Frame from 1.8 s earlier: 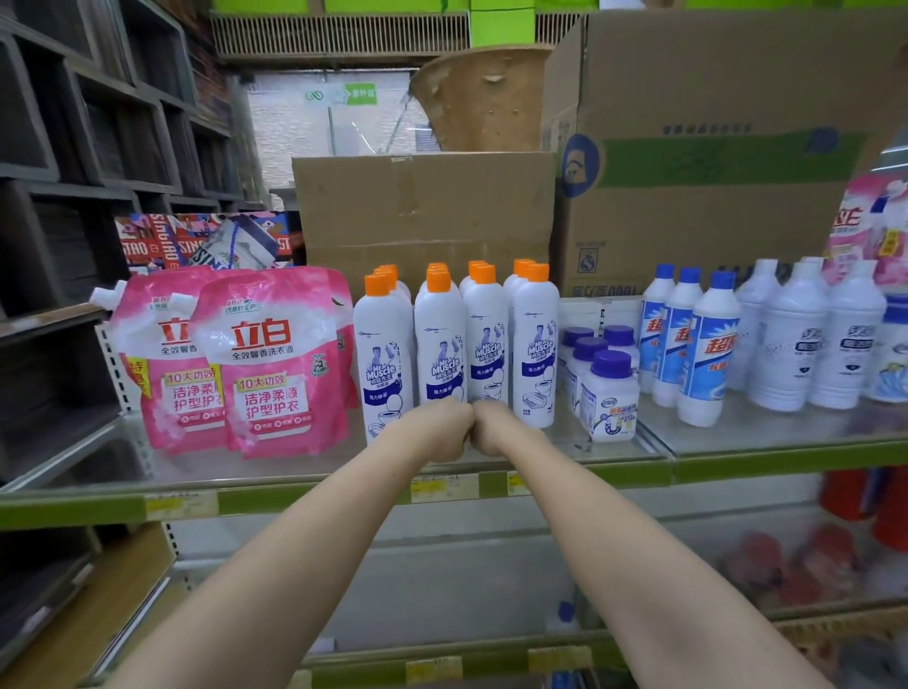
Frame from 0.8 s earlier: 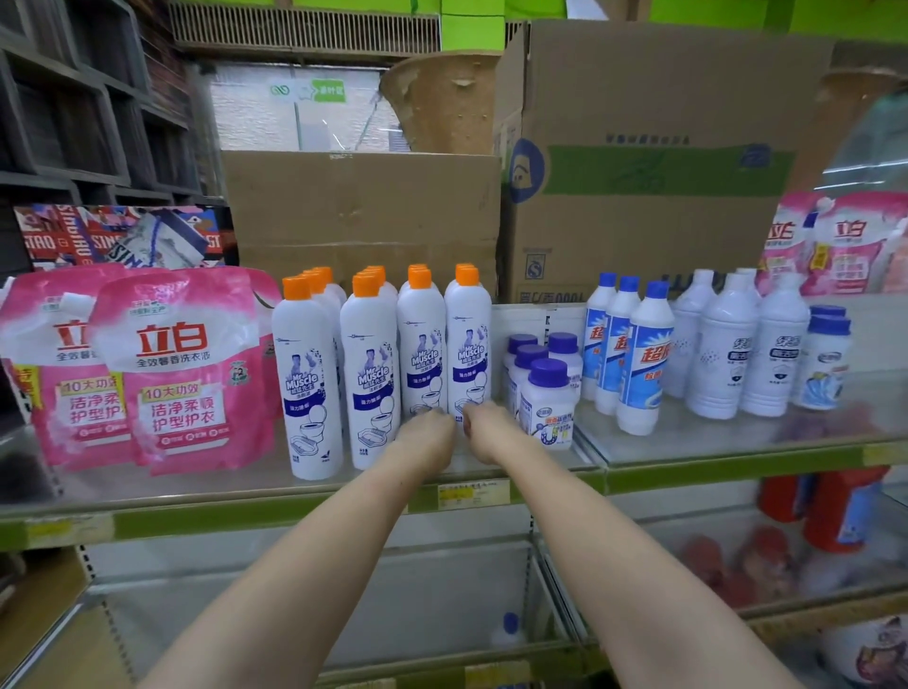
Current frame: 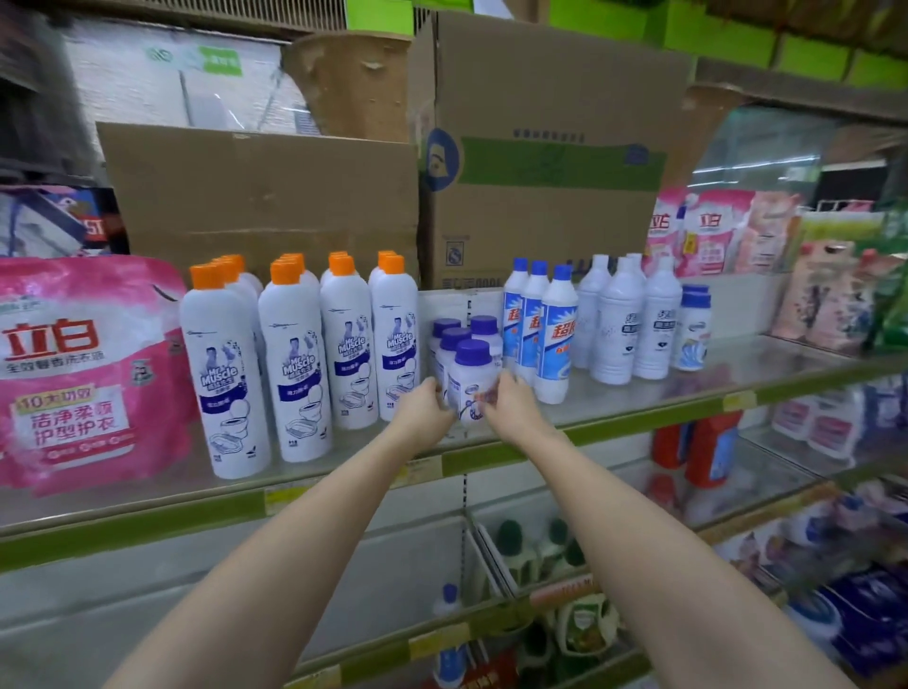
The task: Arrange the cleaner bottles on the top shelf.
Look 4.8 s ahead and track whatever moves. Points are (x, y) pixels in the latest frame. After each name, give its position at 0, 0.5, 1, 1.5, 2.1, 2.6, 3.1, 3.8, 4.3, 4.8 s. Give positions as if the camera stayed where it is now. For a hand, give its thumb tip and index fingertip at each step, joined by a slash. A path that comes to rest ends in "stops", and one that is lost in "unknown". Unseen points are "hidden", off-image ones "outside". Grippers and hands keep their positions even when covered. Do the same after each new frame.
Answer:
small white jar with purple cap: (485, 341) (485, 341) (489, 355) (482, 355) (480, 354) (484, 353) (500, 349) (505, 350) (486, 356) (482, 352)
left hand: (456, 406)/(446, 395) (458, 389)/(451, 357) (474, 330)/(455, 319) (458, 316)/(452, 321) (459, 323)/(450, 324) (465, 319)/(463, 319) (476, 312)/(480, 314) (479, 323)/(482, 330) (458, 320)/(454, 314) (460, 315)/(459, 318)
right hand: (478, 404)/(490, 381) (482, 409)/(475, 386) (492, 334)/(483, 329) (484, 329)/(476, 319) (488, 337)/(481, 319) (494, 346)/(483, 317) (526, 335)/(508, 326) (517, 334)/(503, 334) (492, 353)/(481, 320) (485, 348)/(479, 317)

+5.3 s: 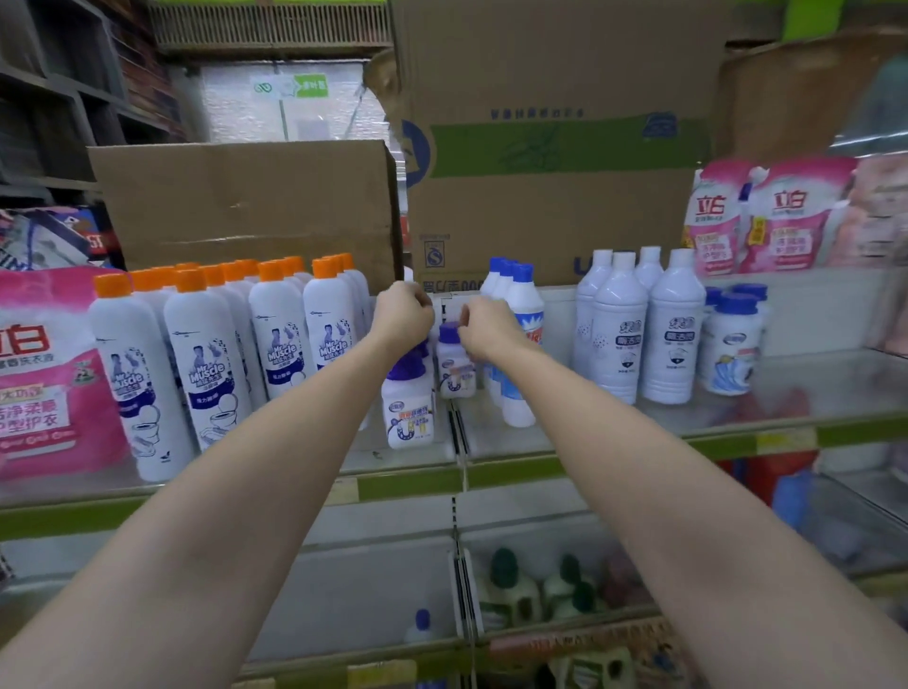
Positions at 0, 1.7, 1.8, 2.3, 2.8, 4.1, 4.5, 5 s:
left hand: (421, 304)/(429, 304) (491, 369)/(490, 360) (489, 369)/(486, 359) (501, 366)/(495, 359) (581, 378)/(579, 372) (646, 364)/(610, 348) stops
right hand: (476, 330)/(466, 332) (513, 371)/(513, 363) (518, 374)/(516, 365) (564, 369)/(564, 364) (657, 377)/(647, 373) (669, 368)/(686, 343) (669, 369)/(686, 341) (676, 369)/(687, 347)

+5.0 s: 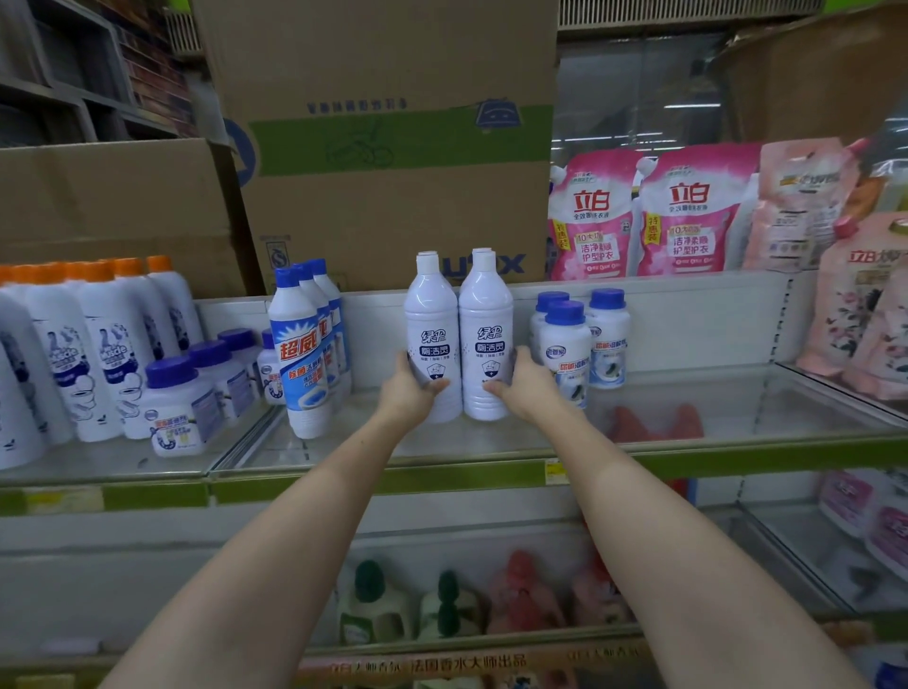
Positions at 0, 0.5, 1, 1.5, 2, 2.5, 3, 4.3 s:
short white bottle with blue cap: (607, 340) (607, 340) (607, 340) (608, 337) (583, 333) (596, 335) (605, 336) (612, 338)
left hand: (447, 379)/(419, 362) (464, 387)/(457, 386) (545, 378)/(533, 366) (588, 349)/(557, 317) (589, 348)/(552, 315) (591, 347)/(559, 314) (583, 349)/(557, 313) (564, 371)/(544, 359)
right hand: (488, 384)/(515, 360) (550, 403)/(550, 395) (603, 385)/(600, 382) (600, 357)/(624, 347) (586, 363)/(599, 348) (591, 368)/(615, 348) (599, 358)/(626, 345) (602, 381)/(608, 377)

